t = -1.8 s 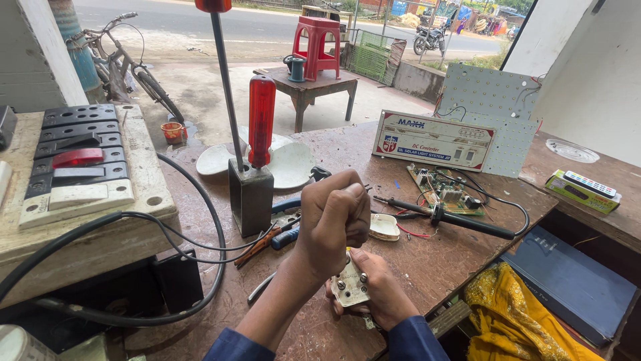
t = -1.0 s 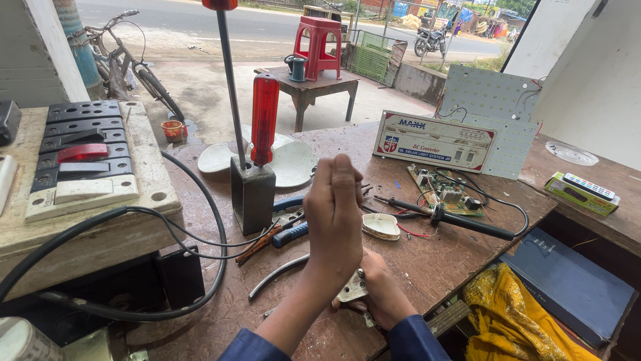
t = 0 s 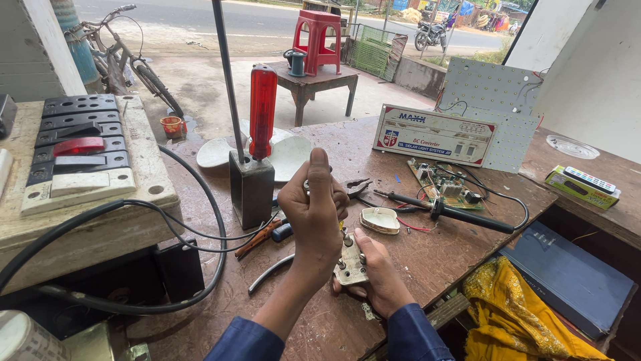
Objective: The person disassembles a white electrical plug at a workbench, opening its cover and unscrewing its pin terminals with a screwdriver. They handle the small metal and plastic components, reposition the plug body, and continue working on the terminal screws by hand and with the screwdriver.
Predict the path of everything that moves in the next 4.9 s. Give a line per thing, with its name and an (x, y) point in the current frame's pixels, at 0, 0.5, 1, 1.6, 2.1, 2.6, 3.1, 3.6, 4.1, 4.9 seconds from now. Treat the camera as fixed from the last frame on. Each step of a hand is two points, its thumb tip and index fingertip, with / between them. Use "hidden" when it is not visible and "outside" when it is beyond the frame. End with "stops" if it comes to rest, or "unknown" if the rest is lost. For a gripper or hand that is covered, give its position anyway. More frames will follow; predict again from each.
white three-pin plug body: (351, 262) (351, 263) (353, 265) (359, 267) (358, 268) (358, 265) (366, 271) (361, 277) stops
yellow-handled screwdriver: (335, 216) (336, 219) (337, 218) (329, 189) (336, 190) (337, 186) (330, 182) (339, 189) (350, 193) hidden
left hand: (317, 156)/(332, 194) (319, 153)/(331, 201) (335, 158)/(338, 190) (349, 161)/(355, 198) (361, 163)/(362, 204) (363, 164)/(361, 197) (356, 157)/(353, 174) (359, 159)/(361, 196) (376, 164)/(372, 207) (345, 172)/(354, 199)

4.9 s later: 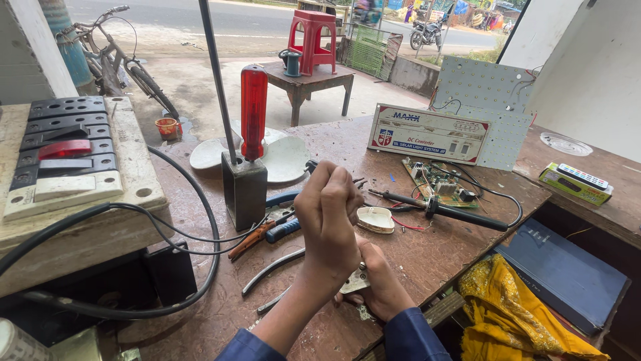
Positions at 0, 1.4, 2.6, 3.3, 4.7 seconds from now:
white three-pin plug body: (356, 279) (356, 277) (350, 265) (350, 260) (356, 259)
yellow-handled screwdriver: hidden (331, 187) (325, 193) hidden (320, 231)
left hand: (339, 171)/(349, 198) (351, 159)/(354, 199) (356, 177)/(345, 201) (318, 232)/(312, 217) (308, 230)/(315, 228)
right hand: (356, 238)/(333, 245) (354, 241)/(336, 248) (358, 229)/(331, 244) (363, 230)/(332, 239) (368, 229)/(336, 237)

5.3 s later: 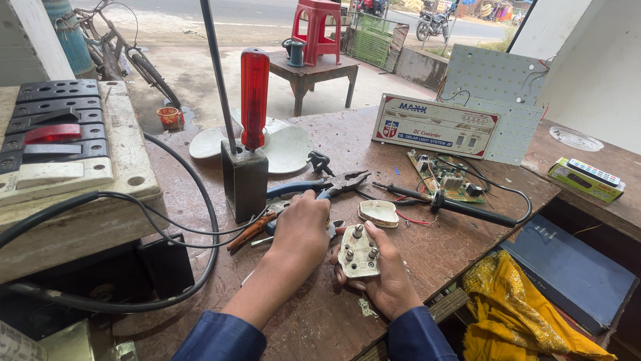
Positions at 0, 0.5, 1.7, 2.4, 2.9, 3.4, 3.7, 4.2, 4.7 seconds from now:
yellow-handled screwdriver: (327, 227) (326, 223) (345, 164) (360, 176) (356, 180) (355, 181) (360, 185) (366, 185) (366, 187)
left hand: (315, 222)/(319, 218) (315, 236)/(315, 218) (345, 159)/(338, 120) (350, 171)/(354, 125) (329, 184)/(354, 130) (328, 182)/(354, 131) (344, 177)/(365, 136) (349, 181)/(375, 143) (343, 189)/(381, 145)

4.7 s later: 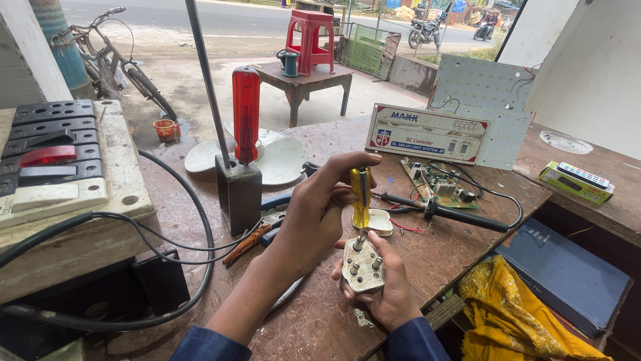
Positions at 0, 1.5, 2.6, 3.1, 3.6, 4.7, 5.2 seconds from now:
white three-pin plug body: (363, 267) (351, 276) (373, 245) (366, 234) (367, 259) (367, 266) (367, 268)
yellow-handled screwdriver: (361, 199) (334, 234) (361, 244) (361, 229) (362, 213) (372, 218) (377, 215)
left hand: (338, 200)/(374, 157) (318, 160)/(327, 191) (364, 250)/(369, 226) (354, 232)/(346, 223) (375, 219)/(369, 215) (362, 208)/(381, 177) (376, 217)/(384, 182)
right hand: (376, 232)/(340, 243) (361, 236)/(337, 261) (393, 230)/(368, 226) (399, 231)/(365, 224) (383, 243)/(366, 235) (376, 249)/(366, 246) (377, 245)/(361, 247)

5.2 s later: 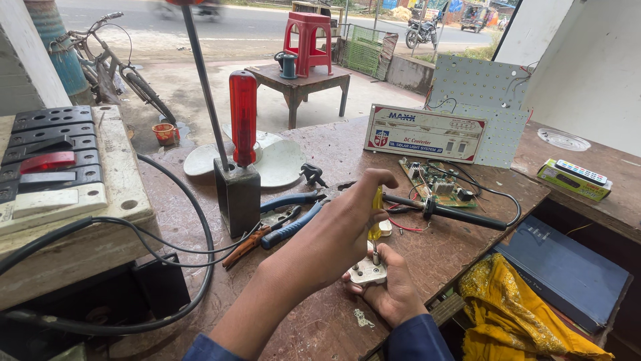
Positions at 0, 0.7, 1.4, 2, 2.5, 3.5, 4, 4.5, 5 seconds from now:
yellow-handled screwdriver: (376, 215) (368, 197) (365, 207) (364, 204) (360, 207) (356, 202) stops
left hand: (374, 217)/(381, 182) (387, 203)/(371, 178) (377, 210)/(363, 182) (382, 211)/(361, 183) (375, 215)/(359, 180) (374, 209)/(347, 178) (379, 206)/(341, 181) (379, 205)/(348, 183) (368, 205)/(345, 178)

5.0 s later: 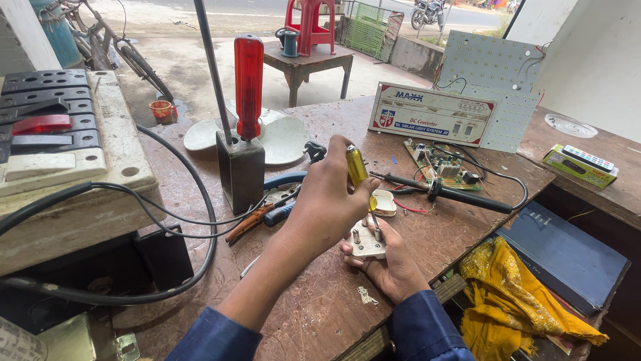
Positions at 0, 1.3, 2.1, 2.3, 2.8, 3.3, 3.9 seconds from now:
yellow-handled screwdriver: (359, 175) (365, 178) (362, 184) (364, 187) (330, 177) (313, 180) (312, 180)
left hand: (373, 183)/(349, 155) (381, 189)/(370, 147) (380, 187)/(365, 155) (379, 188)/(363, 152) (339, 176)/(324, 151) (323, 173)/(306, 154) (324, 169)/(300, 159)
right hand: (374, 218)/(361, 222) (381, 214)/(361, 218) (390, 216)/(362, 217) (393, 214)/(362, 216) (386, 217)/(361, 210) (387, 210)/(362, 215) (390, 210)/(359, 217)

